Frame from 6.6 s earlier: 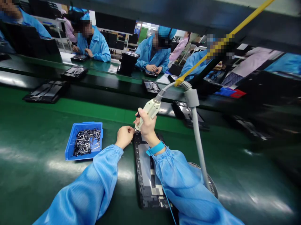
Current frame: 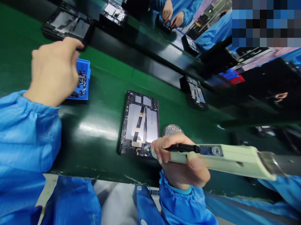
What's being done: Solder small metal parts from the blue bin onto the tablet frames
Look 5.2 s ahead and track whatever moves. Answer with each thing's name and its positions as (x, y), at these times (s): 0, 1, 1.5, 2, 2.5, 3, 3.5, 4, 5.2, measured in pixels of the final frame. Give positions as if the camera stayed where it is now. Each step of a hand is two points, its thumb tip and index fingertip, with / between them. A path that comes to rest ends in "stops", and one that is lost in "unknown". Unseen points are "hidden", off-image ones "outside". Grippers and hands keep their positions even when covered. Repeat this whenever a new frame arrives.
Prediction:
cream electric screwdriver: (214, 158) (251, 150) (247, 146) (240, 150) (257, 139) (197, 67) (155, 58) (165, 53) (255, 154)
black tablet frame with silver panels: (141, 125) (141, 125) (141, 125) (141, 125) (141, 125) (141, 125) (141, 125) (141, 125) (138, 32)
small thin metal part: hidden (143, 102) (139, 99) (127, 85) (126, 89) (127, 91) (128, 91) (126, 90) hidden
left hand: (78, 54)/(80, 46) (150, 105)/(139, 101) (142, 99)/(133, 98) (127, 83)/(125, 86) (126, 87)/(126, 90) (125, 90)/(126, 93) (125, 91)/(126, 94) (124, 90)/(125, 93) (119, 64)/(121, 61)
right hand: (190, 155)/(167, 148) (240, 141)/(214, 135) (237, 138)/(208, 133) (247, 146)/(220, 135) (254, 132)/(220, 122) (183, 57)/(165, 68) (144, 48)/(137, 61) (159, 39)/(148, 55) (263, 151)/(215, 136)

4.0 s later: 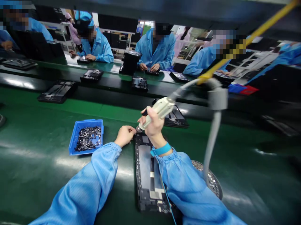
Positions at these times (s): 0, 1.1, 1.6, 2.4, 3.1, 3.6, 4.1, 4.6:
cream electric screwdriver: (158, 112) outside outside outside (289, 190) (285, 188) outside (229, 219)
black tablet frame with silver panels: (152, 173) (136, 101) (146, 104) stops
black tablet frame with silver panels: (173, 115) (173, 115) (168, 127) (159, 149) (159, 171) stops
small thin metal part: hidden hidden hidden hidden hidden hidden (122, 141) (140, 153)
left hand: (135, 132)/(136, 134) (127, 112)/(128, 109) unknown
right hand: (150, 107)/(146, 113) outside/(247, 183) unknown

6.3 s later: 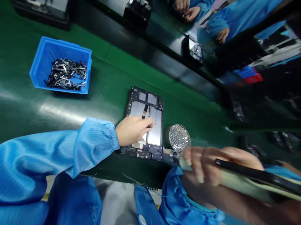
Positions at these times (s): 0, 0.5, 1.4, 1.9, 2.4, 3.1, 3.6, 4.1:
cream electric screwdriver: (259, 168) (297, 168) (258, 150) (258, 162) (271, 154) (186, 45) (166, 47) (234, 33)
small thin metal part: (150, 126) (146, 120) (141, 90) (131, 83) (132, 85) (132, 87) (131, 87) (130, 86)
left hand: (148, 129)/(148, 128) (153, 121)/(145, 120) (146, 91)/(135, 88) (133, 80)/(128, 83) (132, 83)/(129, 87) (130, 85)/(129, 89) (129, 87)/(130, 90) (129, 82)/(126, 87)

